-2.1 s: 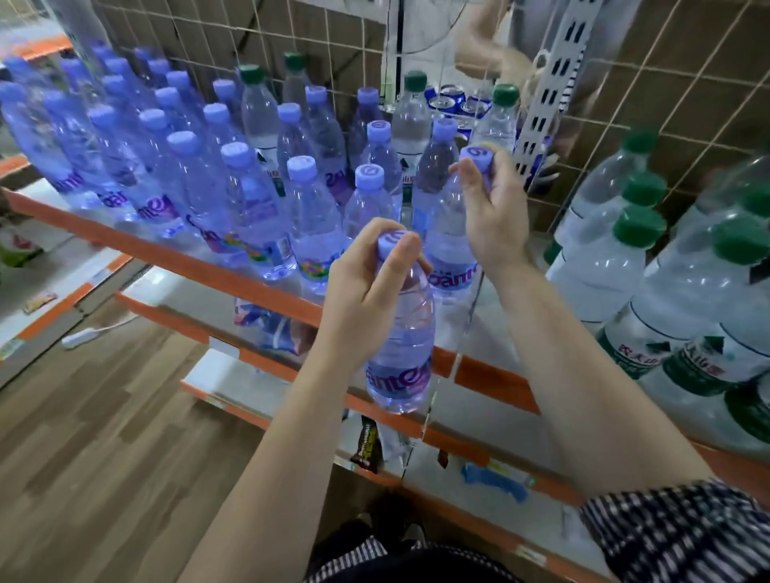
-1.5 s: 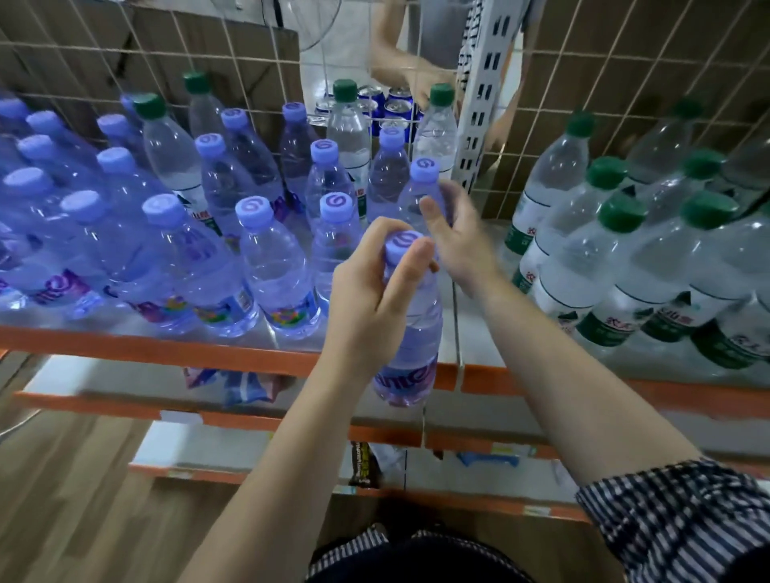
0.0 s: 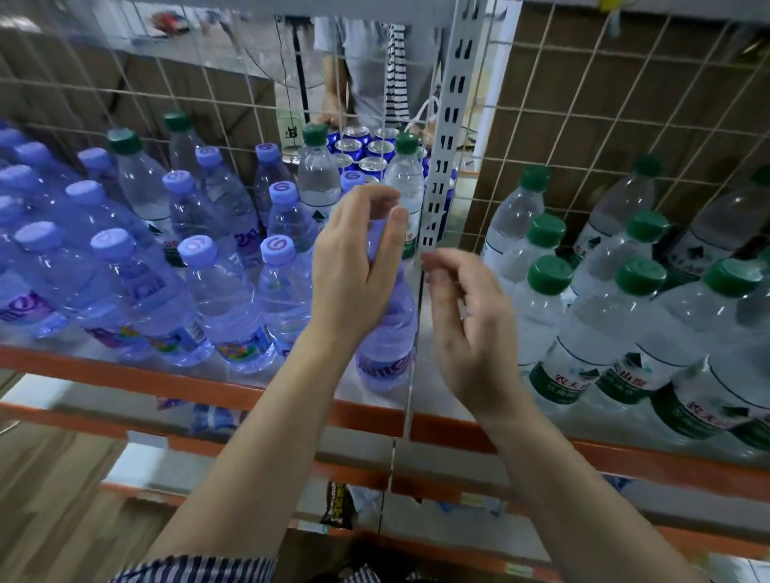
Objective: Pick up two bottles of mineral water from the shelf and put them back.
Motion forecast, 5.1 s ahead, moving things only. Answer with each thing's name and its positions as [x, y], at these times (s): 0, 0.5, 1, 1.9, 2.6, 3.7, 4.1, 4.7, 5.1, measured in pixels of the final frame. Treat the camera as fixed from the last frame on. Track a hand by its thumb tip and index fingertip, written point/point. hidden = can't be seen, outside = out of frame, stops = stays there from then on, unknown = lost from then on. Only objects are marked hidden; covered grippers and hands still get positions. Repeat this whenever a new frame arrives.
green-capped Nongfu Spring water bottle: [318, 186] [318, 186] [308, 177] [289, 11] [333, 129] outside outside [719, 180] [664, 225]
green-capped Nongfu Spring water bottle: [405, 192] [405, 192] [396, 190] [378, 26] [459, 177] outside outside outside outside
left hand: [392, 204]/[392, 200] [332, 90]/[337, 109] [337, 138]/[319, 153] outside outside unknown
right hand: [439, 269]/[426, 255] [394, 123]/[400, 122] [378, 147]/[398, 142] outside outside unknown

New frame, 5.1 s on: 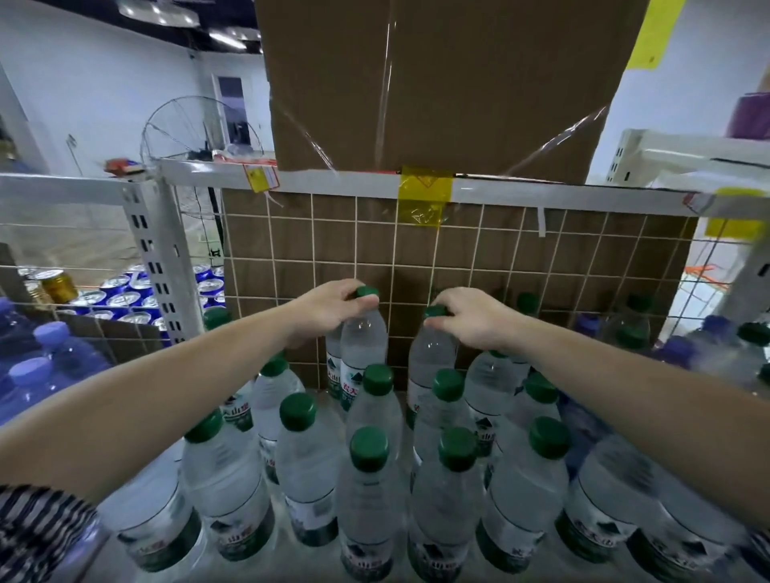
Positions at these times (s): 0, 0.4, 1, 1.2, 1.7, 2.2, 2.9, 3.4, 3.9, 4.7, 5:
green-capped Nongfu Spring water bottle: [363, 349] [366, 363] [441, 334] [441, 334] [441, 334] [441, 334] hidden hidden hidden hidden hidden
green-capped Nongfu Spring water bottle: [431, 361] [425, 370] [493, 383] [493, 383] hidden hidden hidden hidden hidden hidden hidden
purple-capped Ganten water bottle: hidden hidden [573, 351] [573, 351] [573, 351] [575, 350] [691, 226] [765, 232] outside hidden hidden
purple-capped Ganten water bottle: hidden hidden [671, 378] [671, 378] [671, 378] [670, 388] [750, 235] outside outside outside outside
left hand: [380, 295]/[377, 307] [379, 329]/[380, 329] [542, 284]/[542, 281] [618, 291]/[614, 284] [616, 302]/[602, 297] [583, 332]/[574, 321] [703, 140]/[693, 148] outside/[753, 122] outside outside unknown
right hand: [421, 318]/[431, 316] [420, 330]/[427, 319] [624, 288]/[614, 284] [679, 305]/[668, 306] [685, 356]/[680, 346] [668, 353]/[677, 349] outside/[765, 155] outside outside outside outside

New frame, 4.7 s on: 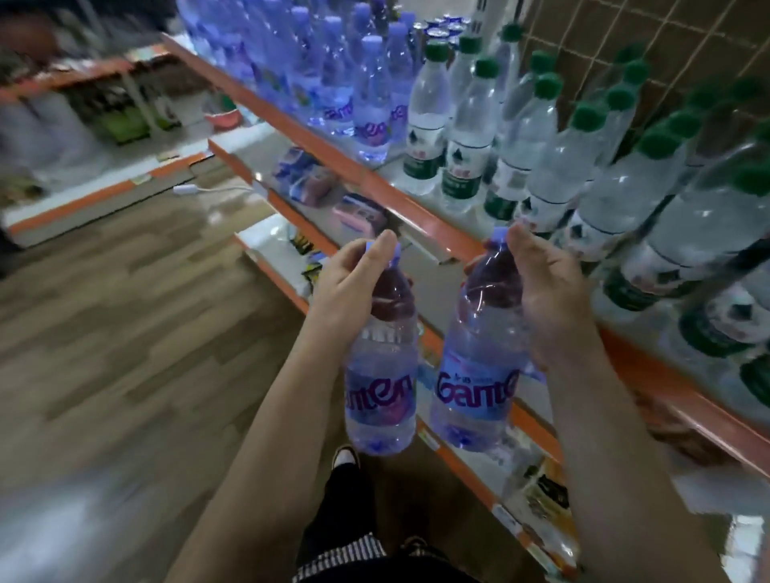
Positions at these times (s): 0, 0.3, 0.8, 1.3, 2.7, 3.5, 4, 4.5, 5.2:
purple-capped Ganten water bottle: [381, 355] [247, 301] [112, 181] [109, 62] outside outside outside stops
purple-capped Ganten water bottle: [481, 346] [327, 284] [190, 180] [169, 73] outside outside outside outside outside
purple-capped Ganten water bottle: hidden hidden [207, 4] [207, 4] [207, 4] outside outside stops
left hand: [393, 231]/[397, 265] [219, 193]/[247, 218] [73, 79]/[110, 117] outside/[113, 17] outside outside outside [180, 31]/[188, 31] [160, 14]/[166, 25]
right hand: [510, 227]/[483, 246] [313, 176]/[301, 200] [164, 89]/[162, 114] outside/[148, 18] outside outside outside outside [166, 18]/[178, 19]

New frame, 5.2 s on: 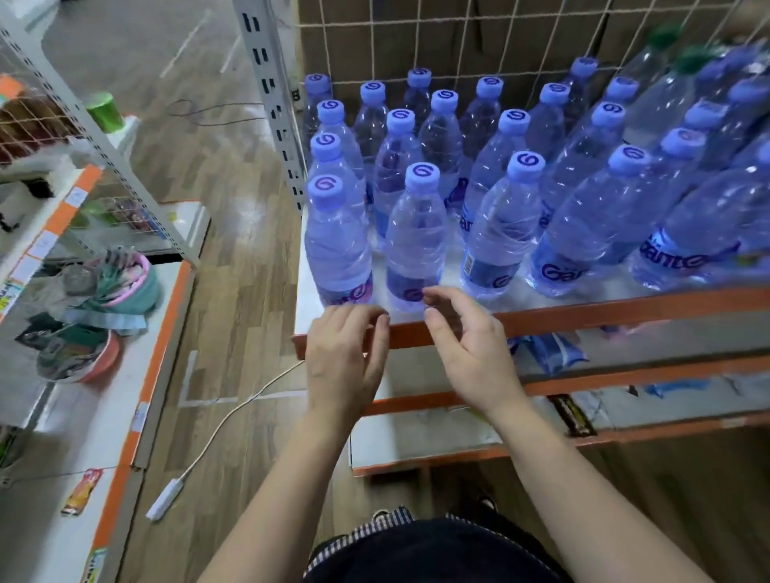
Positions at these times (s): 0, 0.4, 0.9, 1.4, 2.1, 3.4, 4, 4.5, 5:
green-capped Nongfu Spring water bottle: [659, 106] [659, 106] [659, 106] [659, 106] [664, 122] outside outside outside outside
green-capped Nongfu Spring water bottle: [638, 70] [638, 70] [638, 70] [638, 70] [640, 101] outside outside outside outside
left hand: [378, 315]/[377, 322] [620, 316]/[602, 321] outside outside/[746, 8] [708, 83]/[658, 86] outside outside outside outside
right hand: [428, 311]/[421, 293] [661, 331]/[649, 321] outside outside [638, 65]/[632, 60] outside outside outside outside

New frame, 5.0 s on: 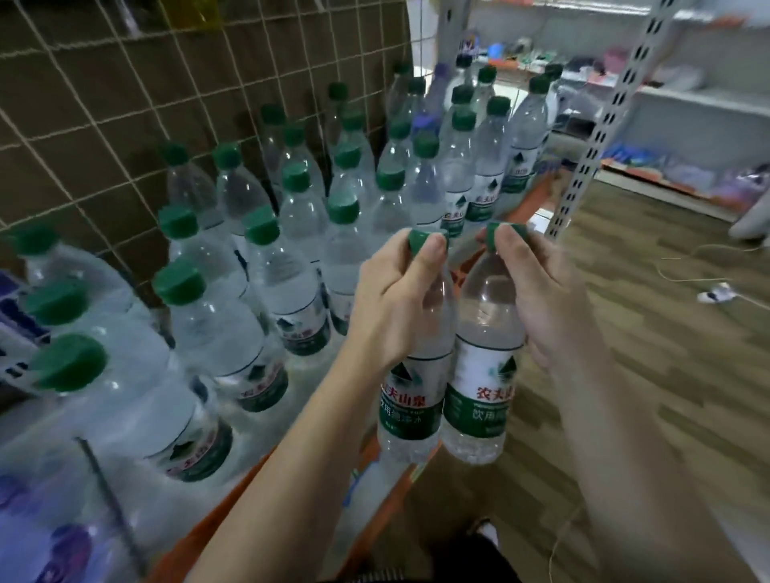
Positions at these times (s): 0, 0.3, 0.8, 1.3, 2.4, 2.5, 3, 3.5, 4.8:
green-capped Nongfu Spring water bottle: [415, 351] [514, 256] [579, 101] outside [400, 75] [401, 86] [395, 110] [411, 89] hidden
green-capped Nongfu Spring water bottle: [485, 349] [574, 246] [641, 70] outside [452, 100] [452, 100] [454, 98] [454, 98] hidden
purple-capped Ganten water bottle: hidden [423, 159] [423, 159] [423, 159] [423, 159] [423, 159] [423, 159] [428, 162] outside
purple-capped Ganten water bottle: hidden hidden hidden [492, 164] [492, 164] [492, 164] [492, 164] [491, 164] outside
left hand: [435, 233]/[431, 274] [518, 160]/[510, 198] outside/[545, 45] outside [387, 20]/[377, 37] [389, 40]/[379, 54] [387, 81]/[369, 92] [441, 109]/[409, 140] outside
right hand: [497, 228]/[473, 244] [568, 145]/[543, 173] outside outside [435, 84]/[433, 80] [435, 83]/[430, 82] [446, 39]/[434, 48] [507, 129]/[489, 127] outside

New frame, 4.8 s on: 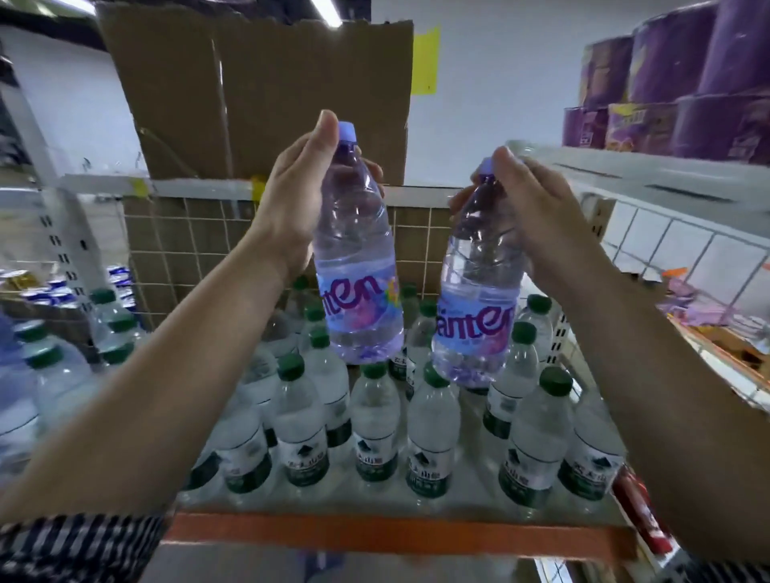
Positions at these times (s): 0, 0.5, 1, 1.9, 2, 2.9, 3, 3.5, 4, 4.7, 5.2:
purple-capped Ganten water bottle: [357, 250] [152, 541] outside outside outside outside outside outside outside outside hidden
purple-capped Ganten water bottle: [479, 279] [266, 510] outside outside outside outside outside outside outside outside hidden
left hand: [328, 114]/[361, 155] [103, 410]/[158, 428] outside outside outside outside outside outside outside outside outside
right hand: [491, 152]/[472, 179] [250, 376]/[238, 403] outside outside outside outside outside outside outside outside outside

